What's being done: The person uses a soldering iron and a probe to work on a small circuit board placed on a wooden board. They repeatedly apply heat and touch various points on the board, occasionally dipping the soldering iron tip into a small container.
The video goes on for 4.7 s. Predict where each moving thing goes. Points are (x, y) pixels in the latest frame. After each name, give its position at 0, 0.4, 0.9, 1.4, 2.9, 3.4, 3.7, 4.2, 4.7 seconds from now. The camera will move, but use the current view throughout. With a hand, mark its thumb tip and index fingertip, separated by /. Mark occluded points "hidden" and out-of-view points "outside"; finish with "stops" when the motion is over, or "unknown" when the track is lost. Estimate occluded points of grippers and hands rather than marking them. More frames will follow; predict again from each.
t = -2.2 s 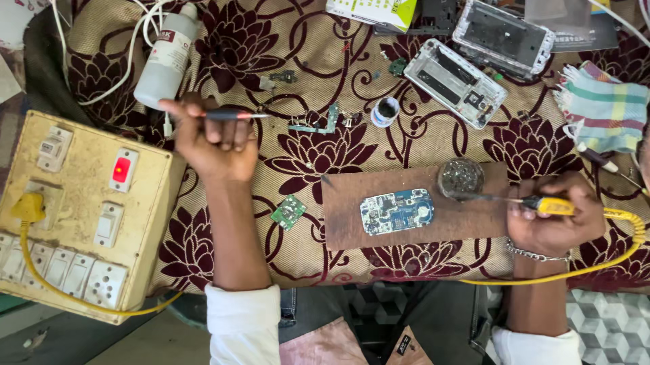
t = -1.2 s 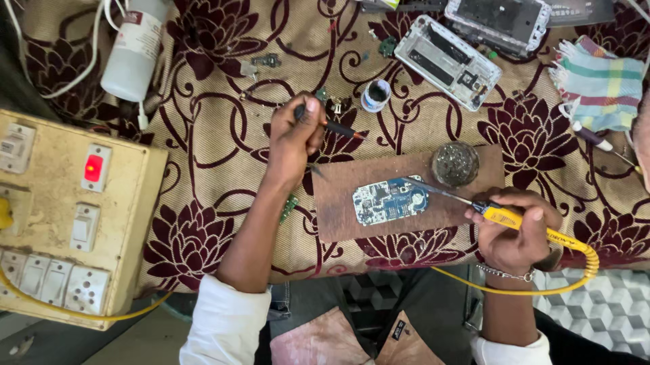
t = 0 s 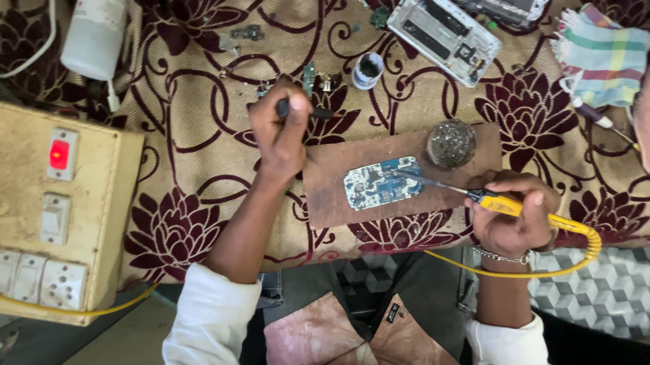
yellow soldering iron: (498, 204) (485, 207) (481, 209) (470, 230) hidden (513, 208) (485, 198) (523, 188) (511, 185)
black and orange probe tool: (313, 112) (322, 127) (333, 147) (338, 146) hidden (368, 107) (360, 104) (361, 134) (372, 142)
left hand: (300, 98)/(307, 116) (282, 89)/(297, 115) (330, 132)/(325, 143) (334, 133)/(327, 143) (447, 55)/(439, 57) (359, 80)/(364, 88) (356, 57)/(358, 77) (362, 114)/(359, 123) (379, 132)/(371, 131)
right hand: (530, 200)/(502, 187) (511, 188)/(499, 189) (506, 195)/(489, 203) (489, 213)/(479, 216) unknown

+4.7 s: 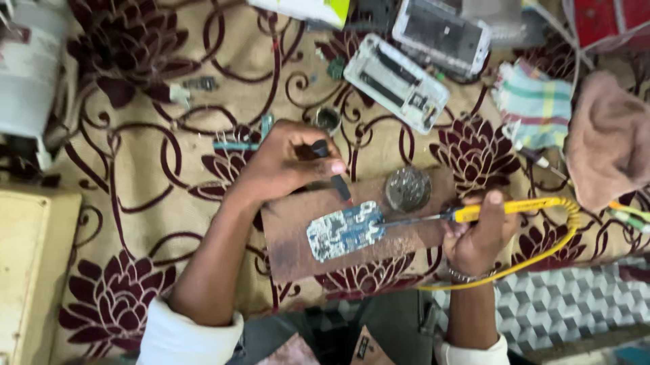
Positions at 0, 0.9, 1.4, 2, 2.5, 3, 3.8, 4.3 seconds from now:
yellow soldering iron: (467, 214) (476, 228) (474, 252) (471, 243) (492, 233) (496, 233) (505, 237) (506, 234)
black and orange probe tool: (336, 179) (350, 196) (335, 188) (343, 189) stops
left hand: (343, 170)/(334, 168) (348, 193)/(349, 185) (332, 183)/(333, 176) (337, 184)/(338, 178) (338, 180)/(337, 177) (336, 181)/(337, 175) (339, 179)/(334, 174) (341, 179)/(334, 172)
right hand: (498, 195)/(472, 204) (505, 212)/(489, 222) (508, 246)/(500, 247) (499, 221)/(497, 241) (525, 217)/(501, 228) (530, 219)/(508, 224) (538, 225)/(511, 227) (537, 223)/(512, 222)

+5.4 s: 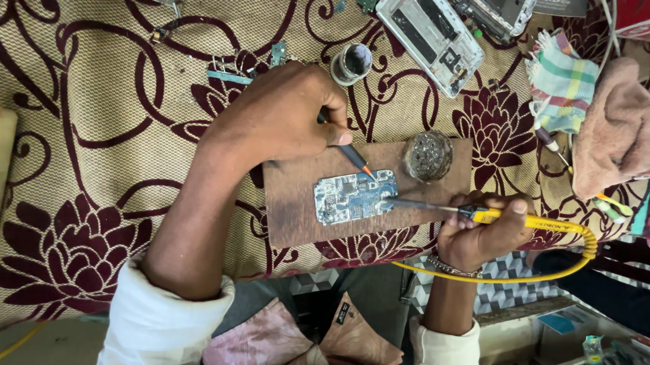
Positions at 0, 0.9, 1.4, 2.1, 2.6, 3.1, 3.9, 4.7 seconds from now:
yellow soldering iron: (486, 215) (486, 214) (489, 217) (489, 217) (490, 217) (487, 219) (478, 229) (499, 214)
right hand: (526, 208)/(492, 207) (525, 207)/(489, 208) (531, 211)/(491, 211) (532, 211)/(496, 211) (534, 213)/(495, 214) (473, 202)/(523, 213) (526, 216)/(506, 223) (525, 197)/(511, 198)

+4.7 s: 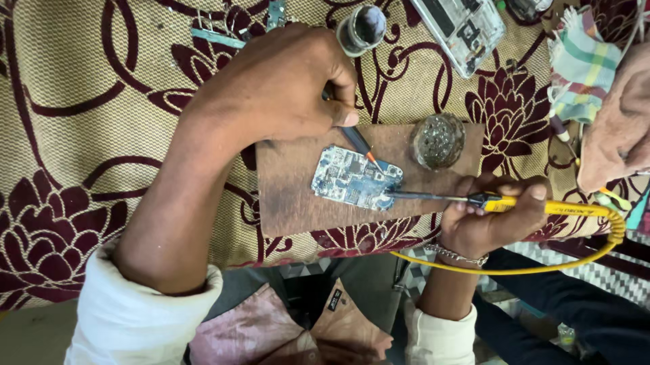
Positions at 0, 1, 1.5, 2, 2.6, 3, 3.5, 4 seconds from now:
right hand: (527, 188)/(512, 188) (534, 198)/(510, 192) (539, 199)/(511, 196) (535, 196)/(507, 199) (478, 190)/(538, 202) (474, 197)/(542, 206) (474, 198)/(540, 208) (478, 194)/(542, 211)

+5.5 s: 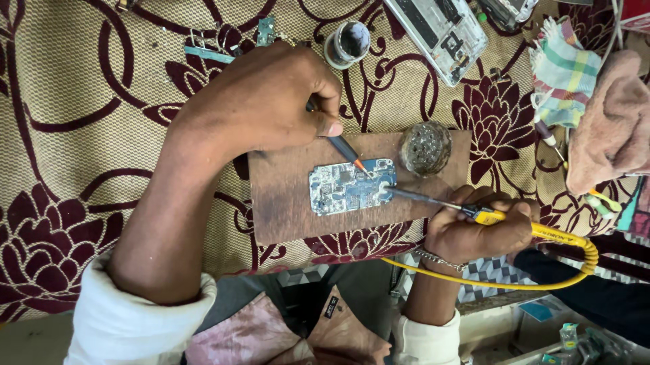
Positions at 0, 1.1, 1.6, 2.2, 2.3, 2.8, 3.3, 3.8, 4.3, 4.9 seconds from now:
right hand: (486, 205)/(504, 206) (532, 215)/(511, 210) (509, 210)/(514, 203) (532, 206)/(514, 198) (530, 206)/(512, 195) (530, 204)/(509, 195) (535, 204)/(507, 202) (536, 207)/(510, 200) (535, 203)/(508, 201) (536, 202)/(504, 200)

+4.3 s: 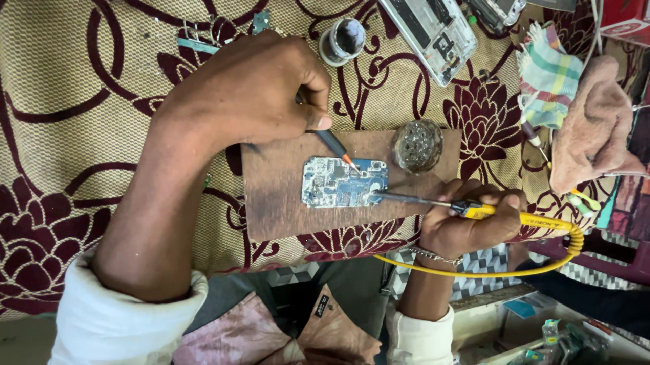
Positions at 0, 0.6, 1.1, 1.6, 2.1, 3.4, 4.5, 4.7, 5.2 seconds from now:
right hand: (520, 202)/(494, 201) (521, 201)/(491, 200) (525, 204)/(492, 198) (524, 202)/(495, 201) (525, 204)/(495, 201) (523, 201)/(497, 203) (509, 202)/(516, 191) (511, 202)/(498, 198) (528, 201)/(496, 199)

